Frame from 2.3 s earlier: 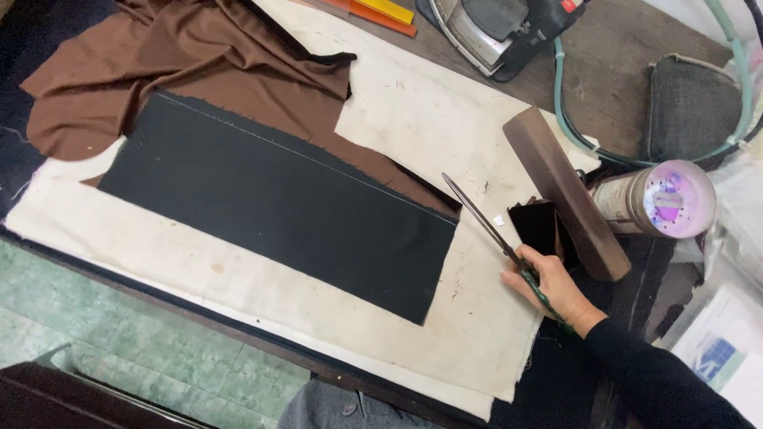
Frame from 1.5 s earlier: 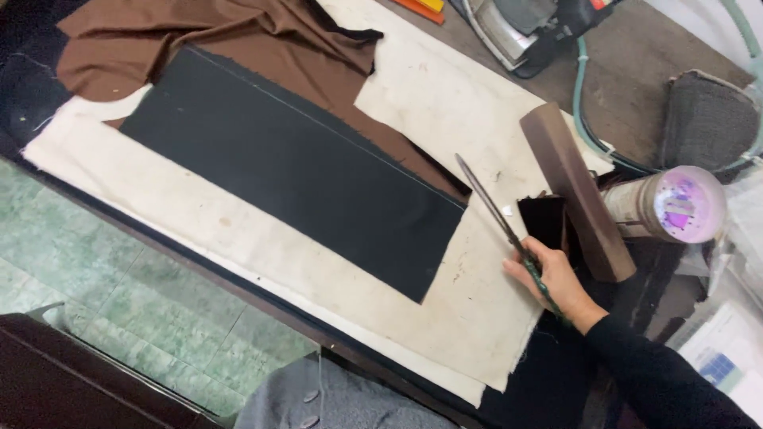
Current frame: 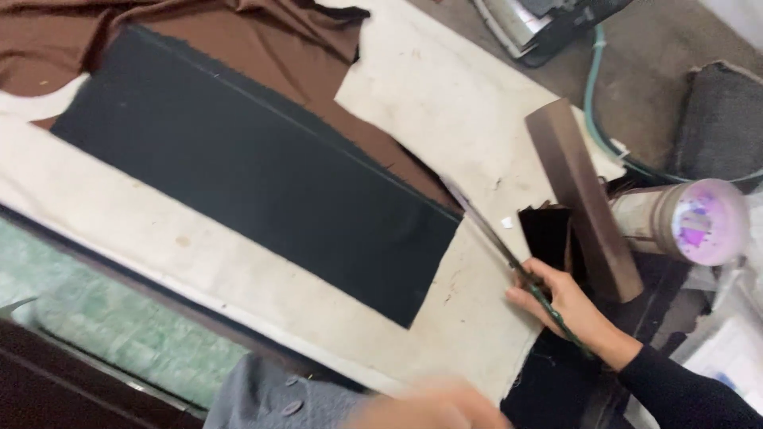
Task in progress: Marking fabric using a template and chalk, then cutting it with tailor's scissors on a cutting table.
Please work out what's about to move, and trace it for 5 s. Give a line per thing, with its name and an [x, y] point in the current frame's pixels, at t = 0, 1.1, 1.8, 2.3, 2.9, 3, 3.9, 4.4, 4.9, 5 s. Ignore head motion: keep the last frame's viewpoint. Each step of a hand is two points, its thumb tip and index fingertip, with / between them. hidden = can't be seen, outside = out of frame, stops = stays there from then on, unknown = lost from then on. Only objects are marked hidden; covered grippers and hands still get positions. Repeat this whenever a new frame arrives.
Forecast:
tailor's scissors with green handles: [516, 266] [549, 280] [546, 276] [550, 280] [550, 279] [550, 279] [534, 267] [536, 267] [521, 257] [520, 256]
left hand: [494, 428]/outside [418, 261]/[423, 230] stops
right hand: [511, 289]/[524, 290] [559, 295]/[546, 310] [550, 293]/[554, 307] [553, 298]/[554, 305] [552, 295]/[549, 303] [551, 295]/[556, 306] [527, 277]/[509, 280] [528, 277]/[545, 291] [514, 268]/[515, 277] [511, 265]/[521, 279]

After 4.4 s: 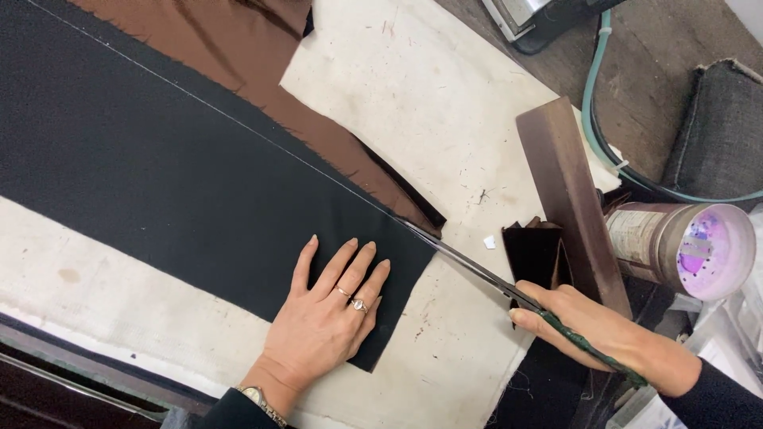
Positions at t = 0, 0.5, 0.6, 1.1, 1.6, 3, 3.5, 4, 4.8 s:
tailor's scissors with green handles: [520, 299] [503, 288] [502, 288] [501, 285] [479, 272] [458, 257] [448, 246] stops
right hand: [511, 313]/[528, 326] [495, 304]/[495, 309] [492, 301]/[502, 313] [491, 298]/[515, 314] [472, 291]/[470, 296] [444, 270]/[474, 282] [436, 263]/[459, 277] [431, 259]/[466, 276] [428, 258]/[460, 274]

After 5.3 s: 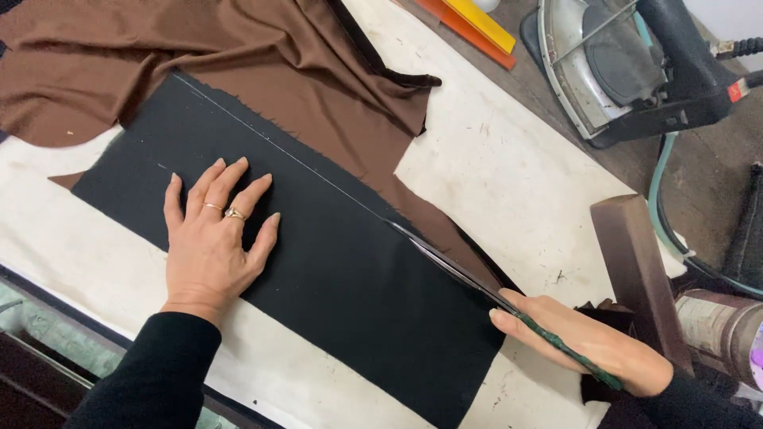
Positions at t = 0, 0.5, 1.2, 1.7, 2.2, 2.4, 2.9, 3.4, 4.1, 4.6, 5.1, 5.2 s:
tailor's scissors with green handles: [504, 304] [504, 303] [488, 289] [486, 287] [467, 273] [465, 272] [468, 270] [445, 256] [427, 243] [421, 243] [397, 227] [396, 226]
right hand: [497, 322]/[504, 292] [492, 313]/[521, 329] [480, 302]/[487, 278] [473, 296]/[505, 309] [454, 287]/[489, 300] [449, 282]/[491, 294] [451, 280]/[483, 295] [426, 266]/[472, 278] [409, 255]/[449, 270] [402, 249]/[447, 262] [377, 240]/[420, 249] [369, 231]/[400, 236]

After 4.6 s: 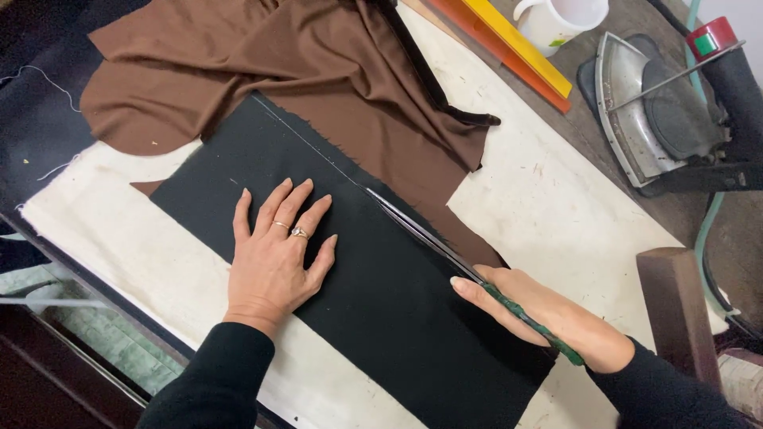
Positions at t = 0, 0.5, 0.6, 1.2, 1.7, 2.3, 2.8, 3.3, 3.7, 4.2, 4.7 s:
tailor's scissors with green handles: [472, 275] [455, 260] [452, 257] [451, 260] [431, 239] [438, 247] [413, 222] [408, 217] [394, 202] [390, 200] [380, 189]
left hand: [333, 235]/[327, 197] [332, 235]/[320, 195] [333, 236]/[323, 196] [332, 235]/[320, 194] [295, 191]/[290, 155] [270, 152]/[264, 121] [268, 153]/[259, 120] [269, 151]/[259, 119] [270, 151]/[258, 118] [269, 152]/[258, 119] [274, 155]/[263, 123]
right hand: [454, 280]/[497, 297] [434, 270]/[477, 284] [427, 261]/[453, 267] [432, 262]/[472, 280] [411, 252]/[454, 263] [419, 250]/[454, 271] [393, 228]/[436, 245] [385, 219]/[429, 233] [373, 210]/[416, 223] [367, 206]/[416, 224] [370, 210]/[387, 223]

